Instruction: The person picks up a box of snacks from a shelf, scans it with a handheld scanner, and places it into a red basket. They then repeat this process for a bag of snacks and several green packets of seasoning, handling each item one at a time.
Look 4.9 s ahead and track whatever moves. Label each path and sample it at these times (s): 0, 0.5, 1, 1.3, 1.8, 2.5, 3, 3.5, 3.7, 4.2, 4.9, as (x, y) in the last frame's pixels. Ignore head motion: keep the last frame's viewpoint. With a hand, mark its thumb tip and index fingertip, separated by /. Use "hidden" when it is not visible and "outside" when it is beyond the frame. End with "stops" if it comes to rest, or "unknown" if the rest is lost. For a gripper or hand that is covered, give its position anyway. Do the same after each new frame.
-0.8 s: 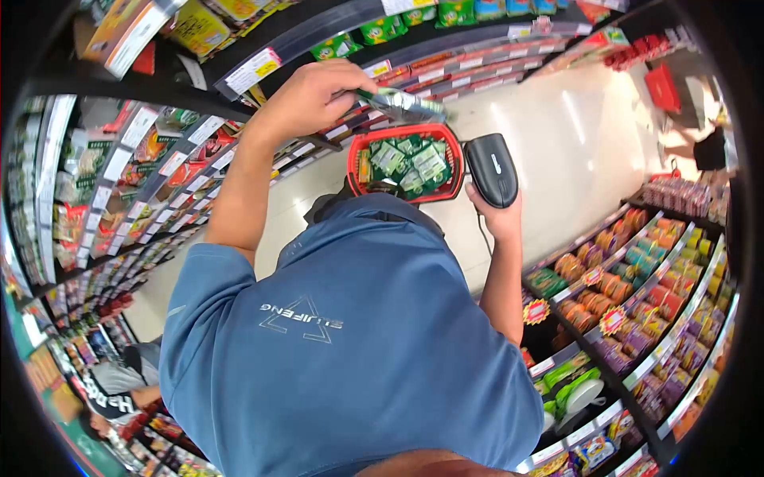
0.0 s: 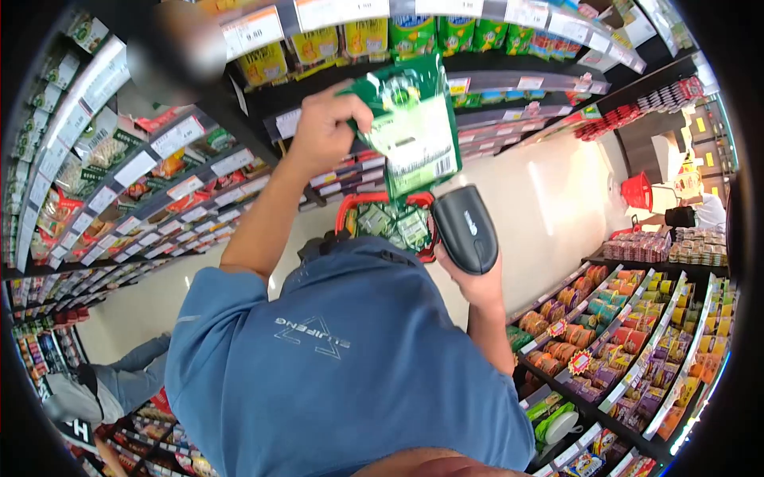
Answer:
black and orange barcode scanner: (466, 229) (394, 227) (447, 189) (483, 178) (496, 184) (472, 192) (445, 178) (421, 180) (432, 203) (440, 322) (451, 337)
green star anise packet: (408, 125) (417, 146) (384, 92) (404, 91) outside outside outside outside hidden hidden hidden
left hand: (345, 123)/(361, 126) (393, 146)/(402, 146) (354, 81)/(351, 36) (386, 94)/(383, 52) outside unknown
right hand: (437, 253)/(445, 235) (386, 231)/(390, 196) (406, 222)/(431, 161) (456, 221)/(460, 147) (479, 212)/(470, 141) (455, 213)/(445, 181) (424, 199)/(420, 167) (396, 200)/(404, 170) (409, 217)/(418, 207) (429, 330)/(431, 332) (442, 343)/(444, 345)

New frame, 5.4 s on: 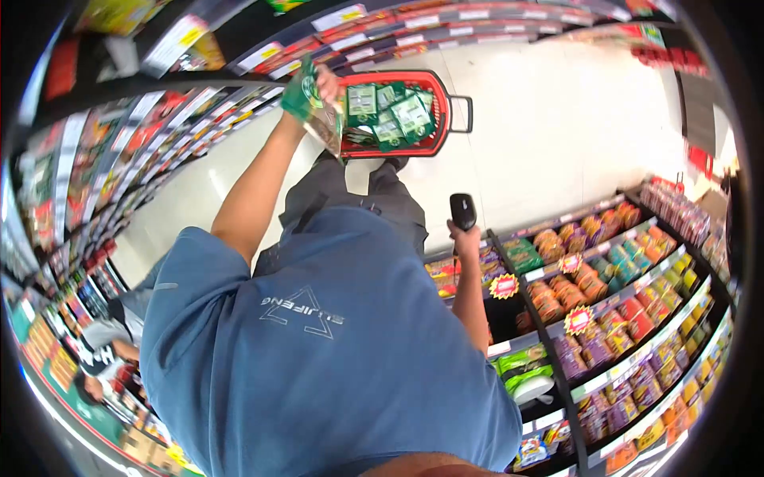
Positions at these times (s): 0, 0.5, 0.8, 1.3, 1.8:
black and orange barcode scanner: (462, 211) (338, 209) (247, 214) (182, 192) (167, 199)
green star anise packet: (315, 105) (173, 149) (138, 164) (91, 136) (46, 150)
left hand: (314, 73)/(318, 85) (164, 62)/(161, 100) (120, 92)/(120, 125) (59, 124)/(75, 105) (44, 162)/(50, 139)
right hand: (447, 221)/(452, 227) (324, 242)/(330, 208) (241, 246)/(240, 206) (184, 210)/(167, 161) (170, 211)/(164, 190)

